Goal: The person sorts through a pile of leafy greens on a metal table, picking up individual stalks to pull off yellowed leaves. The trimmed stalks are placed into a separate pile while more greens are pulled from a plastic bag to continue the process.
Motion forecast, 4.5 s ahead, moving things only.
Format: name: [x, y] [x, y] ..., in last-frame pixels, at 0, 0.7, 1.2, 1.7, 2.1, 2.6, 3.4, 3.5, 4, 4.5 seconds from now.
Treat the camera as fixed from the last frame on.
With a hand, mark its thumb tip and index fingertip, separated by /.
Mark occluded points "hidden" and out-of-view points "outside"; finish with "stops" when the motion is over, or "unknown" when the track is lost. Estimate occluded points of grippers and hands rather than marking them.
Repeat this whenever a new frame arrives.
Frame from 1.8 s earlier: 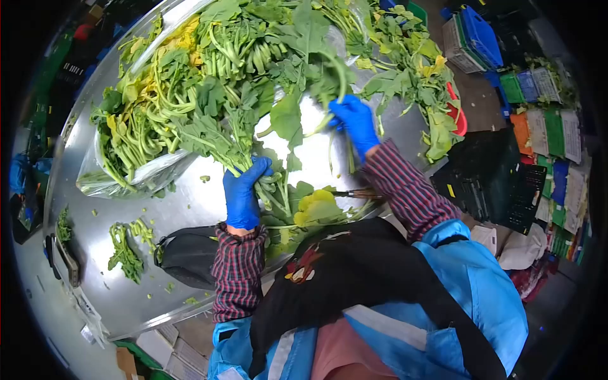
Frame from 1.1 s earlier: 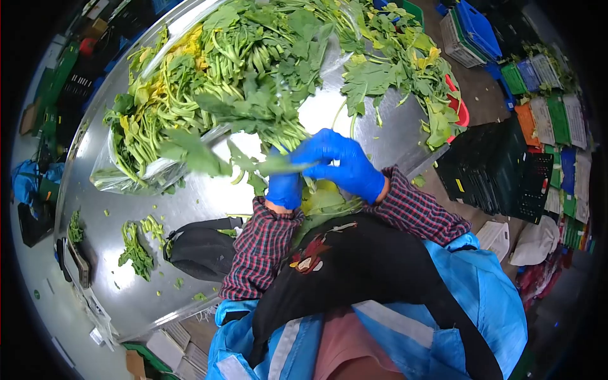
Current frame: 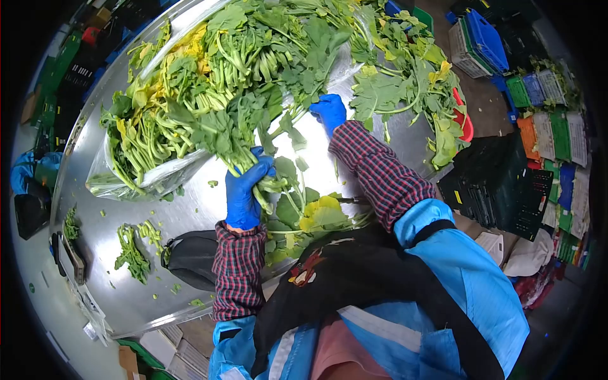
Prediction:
bunch of trimmed green stalks: [233, 142] [256, 133] [227, 160] [265, 162] [263, 164] [312, 289] [300, 250] [304, 263] [317, 246] [335, 223]
wooden-handled knife: [351, 199] [351, 199] [351, 199] [351, 199] [351, 199] [351, 199] [351, 199] [351, 199] [364, 184] [344, 186]
broad-leaved stalk: [318, 71] [313, 83] hidden hidden hidden hidden hidden hidden hidden hidden
left hand: [263, 168]/[258, 150] [304, 157]/[296, 139] [263, 174]/[266, 158] [306, 178]/[297, 158] [298, 165]/[293, 153] [351, 249]/[356, 229] [299, 189]/[307, 173] [299, 194]/[308, 178] [313, 188]/[320, 185] [342, 185]/[339, 183]
right hand: [308, 106]/[314, 102] [318, 110]/[301, 106] [369, 192]/[351, 189] [315, 169]/[311, 162] [372, 171]/[362, 164] [349, 231]/[295, 231] [305, 225]/[322, 171] [319, 237]/[333, 181] [377, 192]/[375, 188] [367, 192]/[352, 177]

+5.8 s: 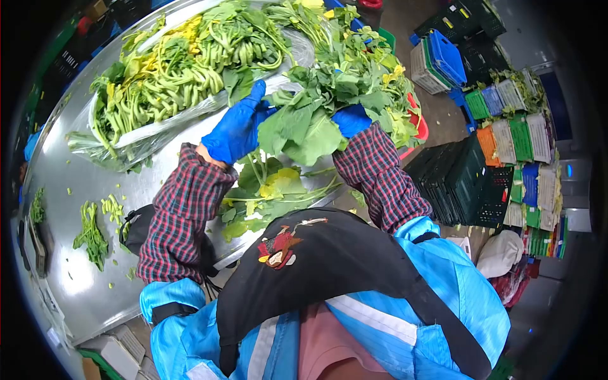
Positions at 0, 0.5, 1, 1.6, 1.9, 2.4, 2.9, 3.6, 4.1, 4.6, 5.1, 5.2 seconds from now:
bunch of trimmed green stalks: [318, 109] [281, 126] [140, 185] [100, 237] [96, 228] [93, 237] stops
handful of yellowing greens: hidden hidden hidden hidden hidden [270, 49] [302, 16] [316, 22] hidden hidden hidden hidden
large armful of leafy greens: hidden hidden hidden [229, 55] [229, 55] [229, 55] [229, 55] [217, 44] [224, 37] [255, 21] [286, 46] [286, 46]
left hand: [261, 82]/[290, 98] [203, 122]/[207, 99] [128, 190]/[125, 169] [99, 229]/[83, 227] [85, 219]/[68, 216] [164, 106]/[157, 88] [238, 41]/[216, 13] [195, 45]/[195, 45] [197, 48]/[198, 48] [226, 55]/[236, 53] [207, 91]/[198, 85] [207, 94]/[199, 86]
right hand: [341, 75]/[324, 71] [308, 88]/[288, 89] [104, 191]/[109, 176] [200, 145]/[197, 134] [301, 55]/[306, 48] [256, 49]/[273, 36] [312, 33]/[313, 27] [253, 37]/[273, 24] [246, 38]/[246, 32] [309, 29]/[309, 23] [339, 88]/[337, 87] [330, 91]/[329, 95]

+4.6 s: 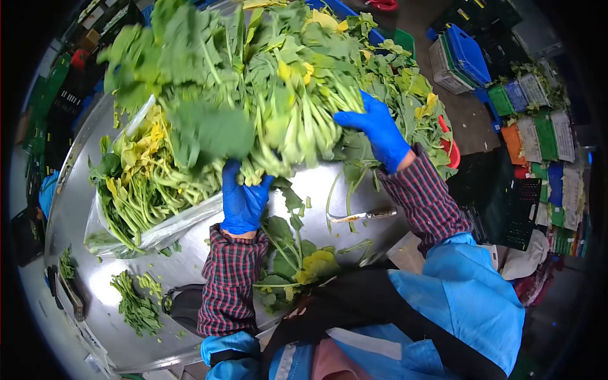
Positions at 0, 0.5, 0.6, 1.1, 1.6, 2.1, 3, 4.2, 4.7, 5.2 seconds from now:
large armful of leafy greens: [257, 95] [306, 148] stops
small bunch of leafy stalks: hidden hidden hidden hidden [322, 210] [302, 220] [318, 216] [313, 190] [298, 204] [287, 218]
left hand: [230, 161]/[242, 146] [221, 208]/[208, 194] [222, 214]/[209, 202] [302, 196]/[317, 178] [355, 249]/[354, 237] [332, 256]/[334, 252] [335, 258]/[338, 251] [329, 207]/[341, 194] [329, 227]/[328, 221] [332, 239]/[325, 225]
right hand: [335, 117]/[332, 97] [372, 166]/[369, 159] [363, 169]/[361, 169] [403, 179]/[393, 173] [357, 251]/[354, 238] [335, 247]/[336, 238] [342, 230]/[334, 220] [375, 165]/[375, 149] [346, 232]/[344, 215] [358, 203]/[352, 193]

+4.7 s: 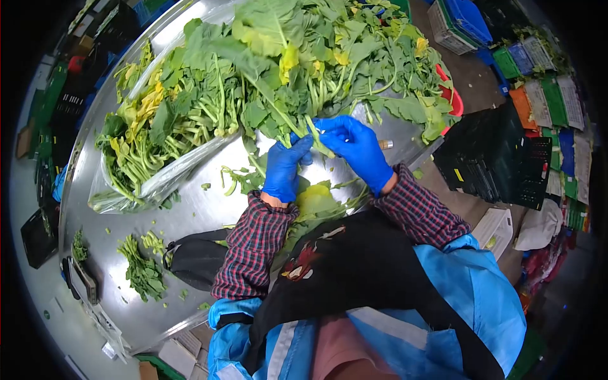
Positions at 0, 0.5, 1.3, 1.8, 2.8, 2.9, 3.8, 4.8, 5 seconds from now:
large armful of leafy greens: [242, 85] [242, 85] [242, 85] [242, 85] [242, 85] [242, 85] [242, 85] [226, 71] [268, 66]
small bunch of leafy stalks: [275, 119] [261, 125] [268, 132] [238, 136] [273, 141] [271, 135] [189, 73] [164, 114] [167, 116]
handful of yellowing greens: hidden hidden hidden hidden hidden hidden [350, 22] [344, 39] hidden
left hand: [309, 139]/[308, 135] [308, 144]/[302, 132] [317, 156]/[310, 139] [262, 150]/[269, 133] [296, 159]/[308, 153] [297, 156]/[311, 149] [220, 82]/[219, 74] [188, 115]/[186, 106] [189, 119]/[187, 107]
right hand: [324, 139]/[322, 124] [341, 121]/[336, 114] [308, 141]/[306, 135] [353, 155]/[351, 148] [300, 143]/[300, 133] [320, 127]/[316, 116] [376, 46]/[364, 45] [260, 71]/[228, 65] [330, 70]/[319, 65]

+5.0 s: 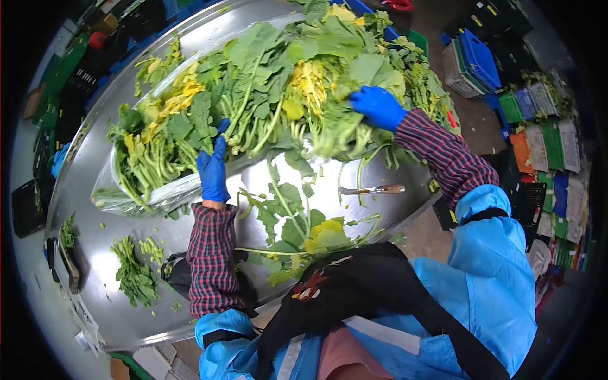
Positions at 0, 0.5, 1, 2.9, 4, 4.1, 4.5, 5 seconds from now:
small bunch of leafy stalks: [199, 128] [206, 127] [231, 105] hidden hidden hidden hidden [187, 124]
heap of loose leaves and stems: [418, 85] [414, 92] [421, 96] [400, 117] [426, 106] [426, 93] stops
left hand: [223, 137]/[221, 124] [225, 136]/[226, 125] [241, 125]/[229, 119] [181, 140]/[168, 142] [207, 134]/[195, 131] [192, 143]/[183, 140] [195, 141]/[185, 137] [206, 137]/[200, 130]
right hand: [363, 114]/[355, 107] [408, 97]/[403, 85] [347, 103]/[326, 79] [426, 148]/[429, 145] [432, 152]/[424, 136] [432, 142]/[425, 134] [416, 103]/[416, 100] [479, 100]/[474, 91]

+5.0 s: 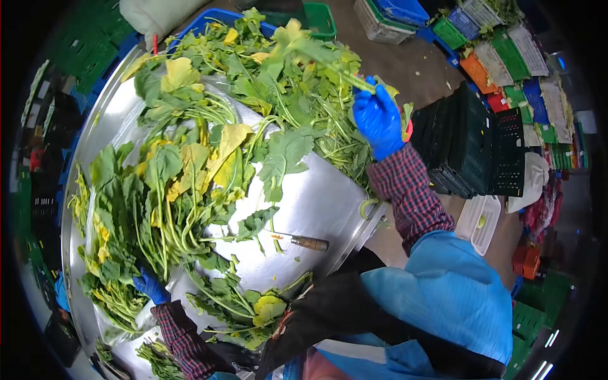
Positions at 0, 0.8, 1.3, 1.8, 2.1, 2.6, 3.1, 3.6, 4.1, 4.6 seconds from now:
small bunch of leafy stalks: [122, 266] [134, 329] [162, 323] [162, 296] [160, 298] [169, 297] [174, 286] [159, 230] [133, 266] [176, 295]
stalk with yellowish leaves: [318, 57] [259, 116] hidden hidden hidden hidden hidden hidden hidden hidden
handful of yellowing greens: [185, 95] [185, 95] [182, 95] [199, 71] [274, 18] [325, 77] [298, 98] hidden hidden hidden
long thick leafy stalk: hidden hidden hidden hidden hidden [191, 141] [189, 128] [140, 241] [131, 289] [169, 327]
clear plastic bag of greens: [143, 214] [143, 214] [143, 214] [143, 214] [144, 213] [131, 255] [131, 255] [127, 265] [136, 250] [135, 286]
left hand: [140, 268]/[134, 262] [150, 325]/[142, 309] [184, 322]/[183, 309] [184, 291]/[184, 281] [184, 296]/[184, 284] [197, 301]/[199, 290] [203, 290]/[206, 279] [183, 228]/[184, 219] [147, 269]/[154, 251] [213, 299]/[204, 290]
right hand: [381, 89]/[368, 79] [329, 180]/[325, 151] [214, 145]/[208, 133] [214, 98]/[220, 80] [247, 65]/[242, 66] [340, 118]/[352, 108] [239, 123]/[244, 110] [200, 220]/[198, 214] [282, 123]/[282, 113] [217, 299]/[212, 291]

